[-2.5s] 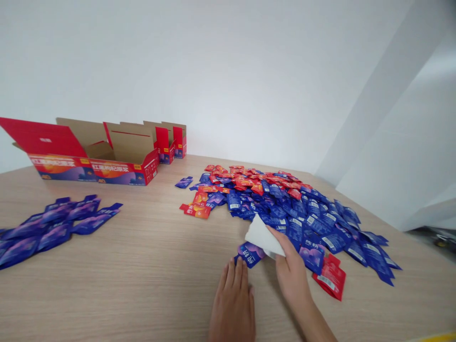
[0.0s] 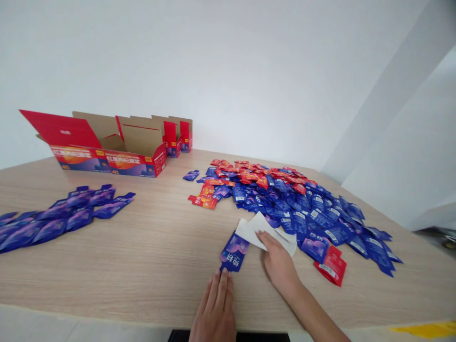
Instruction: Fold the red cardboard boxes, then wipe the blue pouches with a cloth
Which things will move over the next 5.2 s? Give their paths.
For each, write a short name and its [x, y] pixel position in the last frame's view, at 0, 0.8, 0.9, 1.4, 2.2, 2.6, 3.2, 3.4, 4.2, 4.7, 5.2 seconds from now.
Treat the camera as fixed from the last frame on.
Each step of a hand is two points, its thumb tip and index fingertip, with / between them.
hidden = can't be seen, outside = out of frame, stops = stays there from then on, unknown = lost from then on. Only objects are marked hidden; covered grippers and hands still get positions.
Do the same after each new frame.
white cloth: [266, 235] [264, 237] [239, 251] [248, 241] [265, 246] [281, 248] [237, 265] [273, 247] [260, 255] [258, 256] [273, 254]
blue pouch: [234, 252] [235, 256] [233, 268] [233, 262] [238, 250] [239, 245] [242, 245] [235, 259] [236, 268] [237, 270] [241, 264]
left hand: [220, 306]/[230, 278] [217, 305]/[230, 278] [214, 307]/[229, 278] [214, 309]/[231, 278] [233, 265]/[232, 249] [223, 253]/[230, 251] [215, 305]/[226, 280] [221, 298]/[226, 270] [228, 305]/[234, 272] [229, 303]/[234, 271] [231, 300]/[235, 268]
right hand: [268, 259]/[248, 234] [271, 256]/[251, 231] [262, 262]/[238, 237] [259, 262]/[238, 240] [283, 258]/[268, 242] [292, 252]/[284, 244] [253, 282]/[228, 258] [279, 265]/[260, 239] [246, 272]/[239, 255] [249, 277]/[242, 259] [257, 267]/[251, 250]

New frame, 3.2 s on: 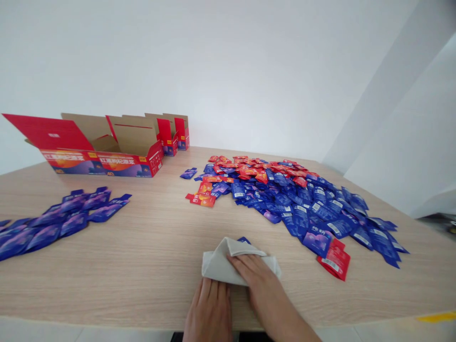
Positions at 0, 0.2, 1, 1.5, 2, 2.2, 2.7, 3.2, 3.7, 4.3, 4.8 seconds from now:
white cloth: [237, 262] [274, 243] [261, 252] [258, 253] [274, 250] [267, 254] [249, 256] [244, 256] [283, 249] [248, 258] [233, 260]
blue pouch: [242, 242] [235, 257] [236, 266] [237, 268] [240, 262] [238, 262] [239, 261] [240, 260] [241, 260] hidden hidden
left hand: [216, 303]/[227, 277] [222, 296]/[226, 268] [228, 304]/[233, 270] [229, 302]/[233, 270] [231, 298]/[234, 267] [233, 299]/[234, 268] [233, 299]/[234, 270] [228, 299]/[233, 277] [231, 298]/[231, 272] [230, 304]/[232, 276] [229, 307]/[232, 278]
right hand: [254, 279]/[228, 256] [281, 261]/[260, 235] [246, 270]/[238, 253] [250, 275]/[242, 256] [258, 264]/[251, 247] [251, 266]/[247, 245] [243, 273]/[234, 253] [233, 284]/[221, 263] [259, 262]/[254, 242] [235, 285]/[222, 265] [237, 279]/[226, 259]

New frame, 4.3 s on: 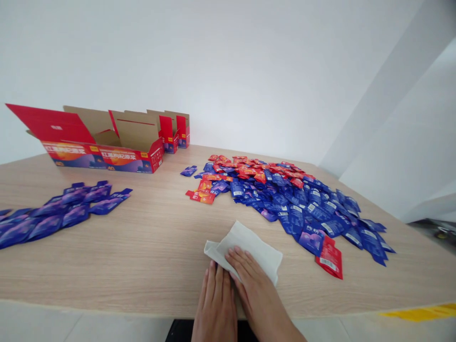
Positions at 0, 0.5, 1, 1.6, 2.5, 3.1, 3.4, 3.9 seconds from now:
white cloth: [244, 253] [230, 253] [252, 247] [275, 244] [268, 250] [242, 249] [241, 250] [267, 241]
right hand: [231, 277]/[219, 258] [234, 271]/[224, 253] [245, 262]/[238, 246] [255, 253]/[253, 237] [249, 260]/[245, 241] [244, 262]/[236, 246] [244, 265]/[235, 249] [252, 254]/[248, 241]

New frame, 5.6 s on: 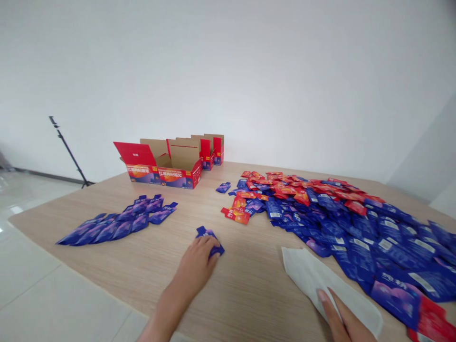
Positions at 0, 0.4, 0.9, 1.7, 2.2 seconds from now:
white cloth: hidden hidden [324, 287] [318, 295] [318, 295]
blue pouch: [211, 241] [163, 222] [158, 217] [170, 216] [170, 216]
blue pouch: [396, 297] [396, 297] [396, 297] [398, 298] [394, 287]
left hand: [212, 254]/[218, 247] [186, 231]/[187, 222] [183, 222]/[179, 215] [236, 252]/[238, 244] [247, 266]/[251, 266]

